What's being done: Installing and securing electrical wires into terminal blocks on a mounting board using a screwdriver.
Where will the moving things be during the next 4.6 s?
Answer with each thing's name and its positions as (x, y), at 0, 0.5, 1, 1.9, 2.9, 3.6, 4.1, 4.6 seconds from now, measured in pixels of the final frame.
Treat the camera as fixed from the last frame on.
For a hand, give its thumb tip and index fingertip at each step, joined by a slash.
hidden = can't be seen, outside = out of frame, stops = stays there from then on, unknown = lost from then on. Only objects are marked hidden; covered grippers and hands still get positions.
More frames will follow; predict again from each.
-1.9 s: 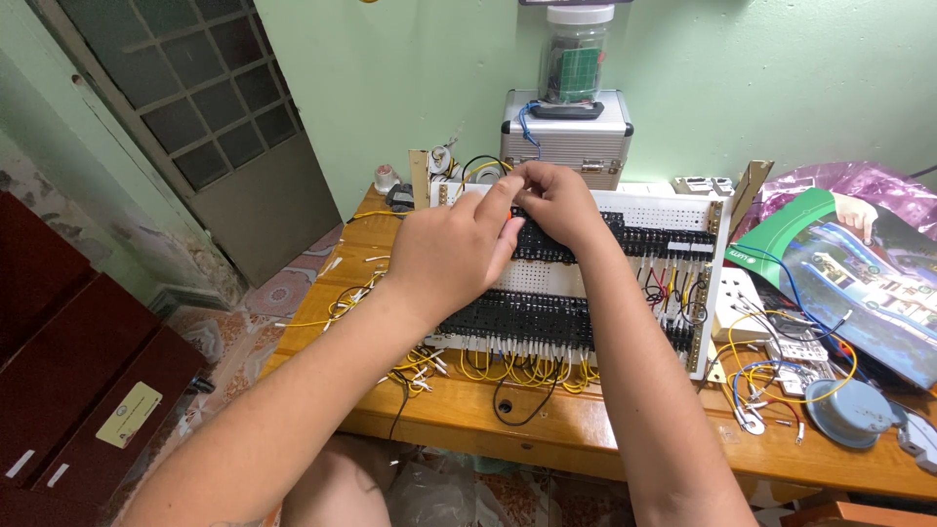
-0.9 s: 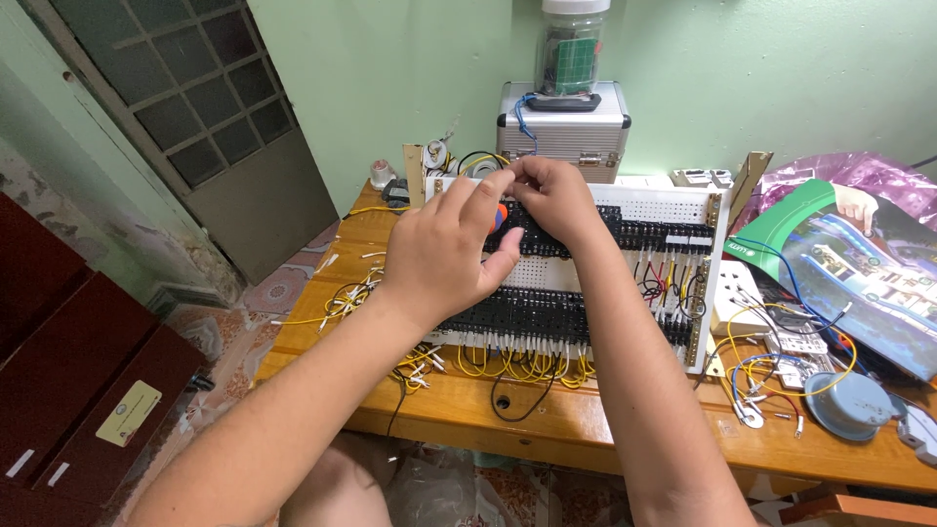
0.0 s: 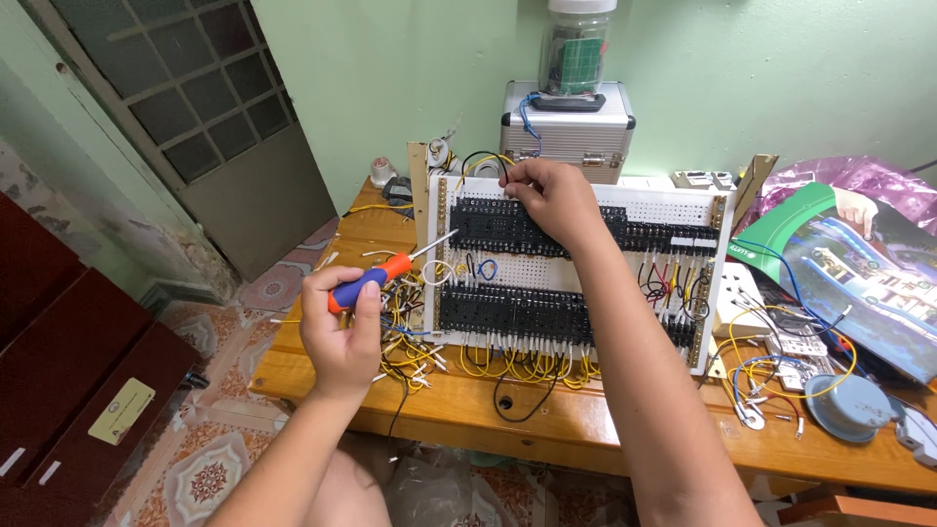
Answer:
orange and blue screwdriver: (387, 271) (399, 278) (420, 427) (450, 495) (458, 221) hidden hidden hidden
left hand: (363, 283)/(354, 277) (382, 290)/(370, 280) (401, 443)/(391, 424) (420, 502)/(412, 485) (452, 223)/(436, 206) (519, 206)/(516, 187) (493, 231)/(532, 157) (506, 213)/(545, 174)

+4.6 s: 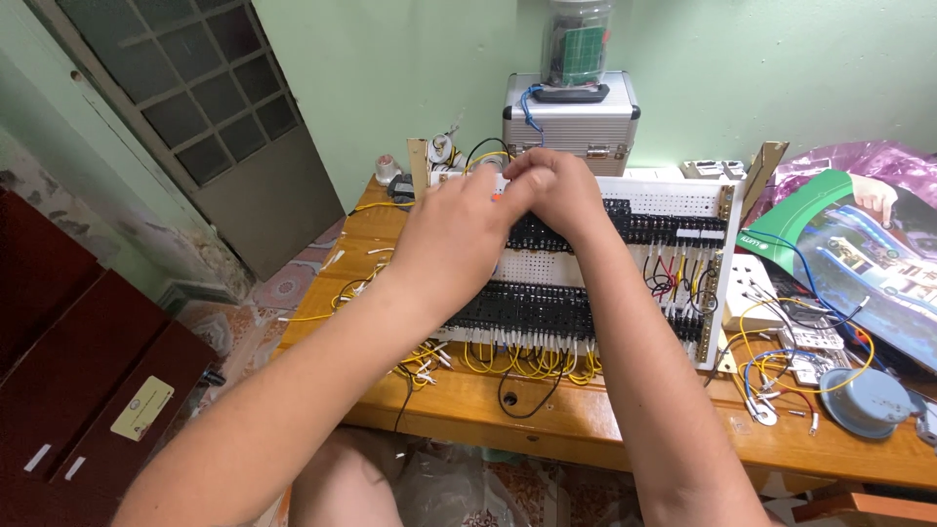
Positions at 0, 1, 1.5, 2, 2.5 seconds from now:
orange and blue screwdriver: hidden (484, 201) (271, 372) (314, 437) (332, 436)
left hand: (503, 208)/(541, 167) (468, 208)/(504, 216) (257, 393)/(253, 372) (329, 456)/(343, 428) (342, 455)/(360, 425)
right hand: (515, 180)/(509, 174) (515, 190)/(506, 178) (508, 187)/(496, 175) (400, 373)/(403, 360) (398, 334)/(405, 342)

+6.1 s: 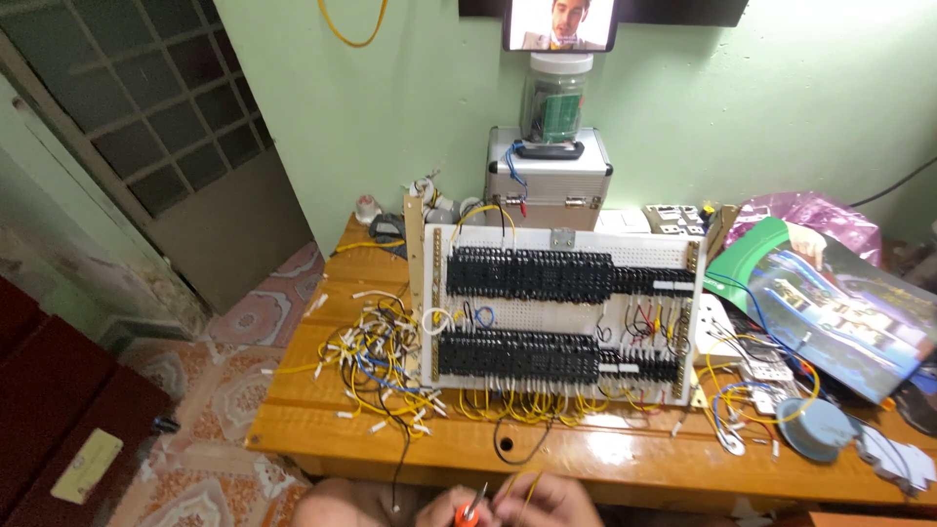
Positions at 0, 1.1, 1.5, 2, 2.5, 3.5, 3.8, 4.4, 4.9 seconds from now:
orange and blue screwdriver: (468, 514) (431, 263) (447, 252) (440, 259) (443, 261) (449, 265) (452, 263) stops
short yellow jumper wire: (530, 477) (479, 190) (475, 193) stops
left hand: (490, 522)/outside (433, 280)/(424, 256) (454, 283)/(472, 253) (437, 286)/(439, 231) (455, 277)/(435, 253) (469, 287)/(447, 230) (449, 285)/(472, 236) (472, 273)/(455, 249) (462, 285)/(481, 254)
right hand: (498, 507)/(499, 507) (463, 228)/(466, 219) (460, 232)/(462, 223) (461, 238)/(462, 227) (461, 235)/(462, 215) stops

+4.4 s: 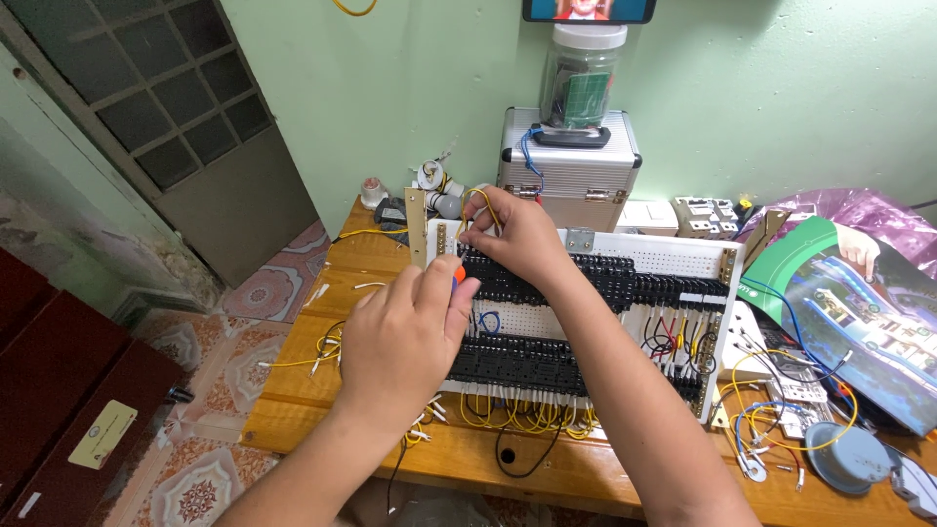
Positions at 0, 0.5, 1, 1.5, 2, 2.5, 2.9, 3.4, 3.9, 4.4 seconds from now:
orange and blue screwdriver: (458, 274) (451, 274) (460, 286) (480, 297) (492, 302) (506, 301) (519, 299) (523, 305) (519, 303) (513, 305)
short yellow jumper wire: (479, 190) (478, 190) (489, 201) stops
left hand: (471, 290)/(453, 261) (461, 302)/(482, 271) (462, 311)/(470, 284) (480, 317)/(483, 299) (493, 320)/(499, 304) (532, 317)/(532, 281) (534, 328)/(522, 254) (521, 328)/(537, 265) (541, 330)/(524, 257) (534, 335)/(520, 307)
right hand: (469, 240)/(465, 216) (468, 239)/(466, 217) (506, 234)/(489, 213) (535, 255)/(527, 231) (516, 242)/(520, 213) (514, 246)/(518, 222) stops

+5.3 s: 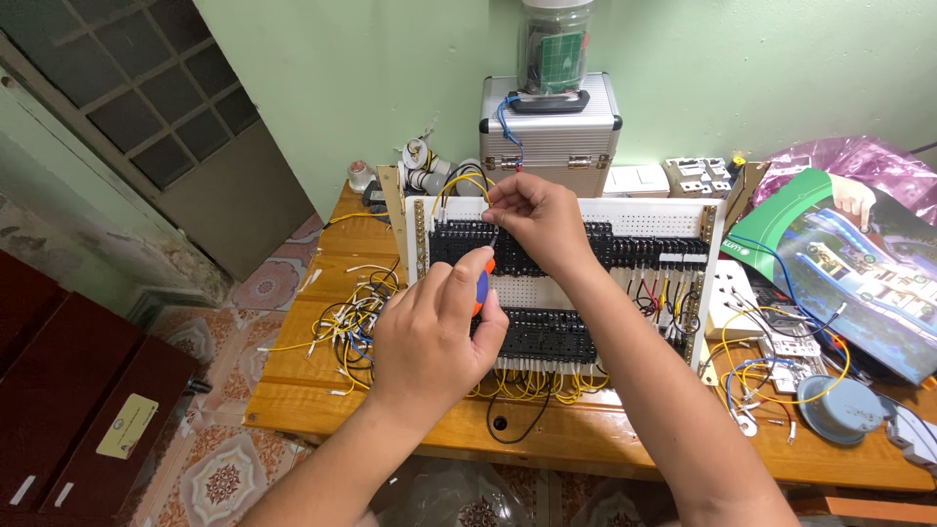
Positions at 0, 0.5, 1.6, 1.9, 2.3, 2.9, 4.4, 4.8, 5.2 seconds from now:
orange and blue screwdriver: (486, 269) (487, 270) (484, 268) (484, 267) (489, 265) (482, 270) (220, 492) (244, 475) (271, 464)
left hand: (486, 296)/(487, 250) (486, 298)/(488, 254) (493, 279)/(497, 234) (487, 282)/(481, 232) (493, 286)/(498, 237) (494, 295)/(524, 251) (223, 510)/(230, 484) (250, 495)/(258, 468) (275, 483)/(283, 457)
right hand: (483, 218)/(488, 199) (487, 216)/(491, 197) (486, 225)/(484, 210) (486, 225)/(484, 211) (485, 225)/(484, 211) (487, 227)/(486, 212) (366, 371)/(373, 355) (354, 378)/(336, 363) (327, 403)/(326, 380)

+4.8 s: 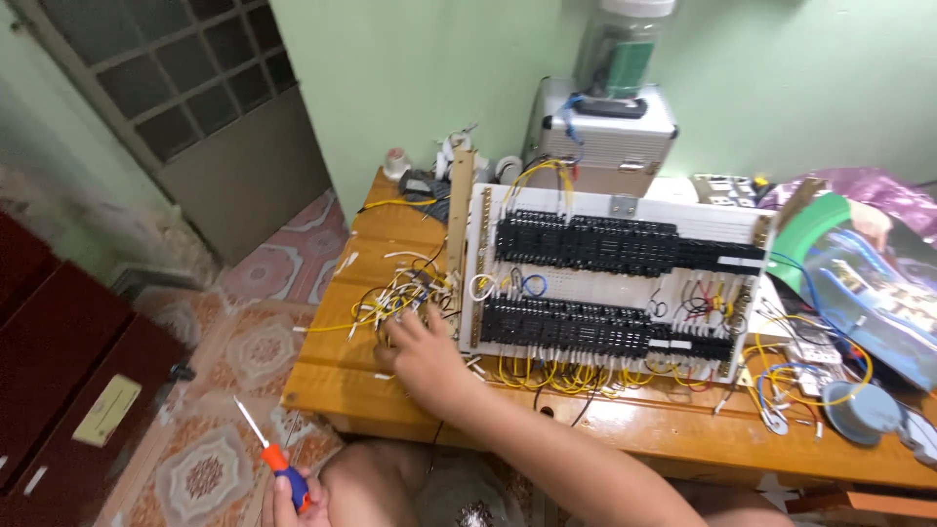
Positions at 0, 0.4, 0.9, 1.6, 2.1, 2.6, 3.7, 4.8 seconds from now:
orange and blue screwdriver: (275, 460) (296, 451) (300, 448) (305, 448) (304, 450) (305, 450) (304, 451) (297, 456)
tangled pile of wires: (403, 303) (403, 303) (409, 302) (402, 311) (395, 326) stops
long yellow wire: (328, 328) (328, 328) (328, 328) (328, 328) (330, 267) (341, 338) (343, 337) (370, 381)
left hand: (283, 480)/(288, 453) (301, 470)/(307, 445) (306, 468)/(313, 445) (310, 471)/(316, 450) (308, 474)/(312, 458) (311, 476)/(314, 454) (309, 476)/(314, 458) (301, 479)/(304, 464)
right hand: (401, 364)/(382, 348) (380, 386)/(376, 363) (399, 325)/(392, 327) (391, 321)/(400, 328) (372, 284)/(373, 283) (377, 323)/(403, 323) (407, 293)/(413, 291) (433, 305)/(433, 298)

